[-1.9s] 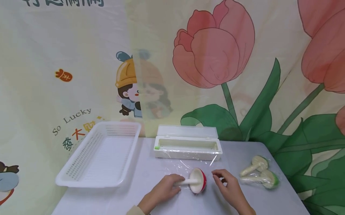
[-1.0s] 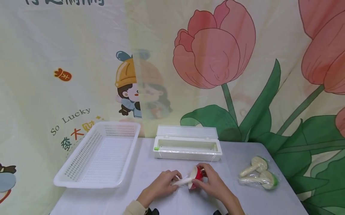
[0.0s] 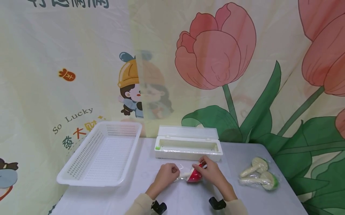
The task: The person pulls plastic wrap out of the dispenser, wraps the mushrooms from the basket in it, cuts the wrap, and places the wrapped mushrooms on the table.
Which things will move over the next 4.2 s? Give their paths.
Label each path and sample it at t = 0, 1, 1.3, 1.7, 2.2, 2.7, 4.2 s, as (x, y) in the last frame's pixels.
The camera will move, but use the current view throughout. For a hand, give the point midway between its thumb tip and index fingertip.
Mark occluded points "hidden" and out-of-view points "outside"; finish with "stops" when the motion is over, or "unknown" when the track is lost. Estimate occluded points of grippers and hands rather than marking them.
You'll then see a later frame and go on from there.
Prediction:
clear plastic wrap sheet: (187, 168) (186, 168) (184, 170) (183, 173) (174, 169) stops
left hand: (177, 174) (181, 173) (180, 174) (178, 175) (169, 164) (156, 151) (159, 147)
right hand: (194, 165) (194, 160) (195, 161) (194, 155) (183, 146) (172, 143) (156, 148)

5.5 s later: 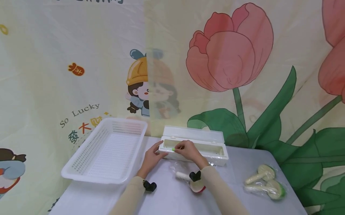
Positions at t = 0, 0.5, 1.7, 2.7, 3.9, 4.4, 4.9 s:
green slide cutter of the wrap dispenser: (174, 149) (175, 150) (191, 152) (208, 154) (225, 156) stops
left hand: (164, 148) (164, 148) (164, 148) (164, 148) (164, 148) (163, 148) (163, 157)
right hand: (173, 151) (175, 151) (191, 153) (208, 156) (228, 158) (233, 165) (222, 170)

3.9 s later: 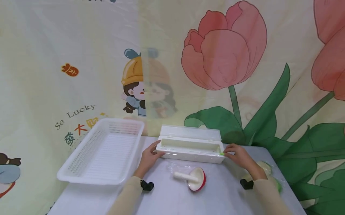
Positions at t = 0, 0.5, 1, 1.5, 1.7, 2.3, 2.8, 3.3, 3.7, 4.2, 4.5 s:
red-capped toy mushroom: (193, 179) (193, 179) (193, 179) (193, 179) (193, 179) (193, 182) (192, 188) (190, 181) (191, 181) (189, 180) (188, 176)
clear plastic wrap sheet: (187, 171) (187, 171) (187, 171) (187, 171) (187, 171) (192, 178) (189, 183) (187, 177) stops
left hand: (161, 147) (160, 148) (160, 157) (170, 170) (175, 175) (179, 186) (177, 194) (176, 184) (175, 185) stops
right hand: (225, 156) (229, 162) (219, 167) (210, 176) (209, 178) (206, 181) (204, 178) (200, 172) (197, 179) (199, 178) (196, 176)

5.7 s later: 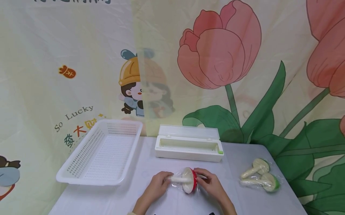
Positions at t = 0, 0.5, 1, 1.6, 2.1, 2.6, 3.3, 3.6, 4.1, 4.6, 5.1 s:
red-capped toy mushroom: (187, 180) (186, 181) (187, 178) (186, 178) (187, 179) (190, 176) (211, 172) (218, 172) (229, 169) (232, 163) (234, 160)
clear plastic wrap sheet: (184, 181) (184, 181) (184, 178) (184, 179) (184, 180) (187, 177) (209, 173) (216, 172) (227, 169) (231, 164) (232, 162)
left hand: (170, 181) (170, 183) (170, 180) (171, 182) (172, 183) (175, 182) (195, 178) (202, 178) (214, 176) (219, 172) (221, 170)
right hand: (193, 174) (195, 175) (191, 180) (194, 176) (195, 171) (197, 172) (222, 170) (228, 169) (239, 164) (242, 157) (244, 156)

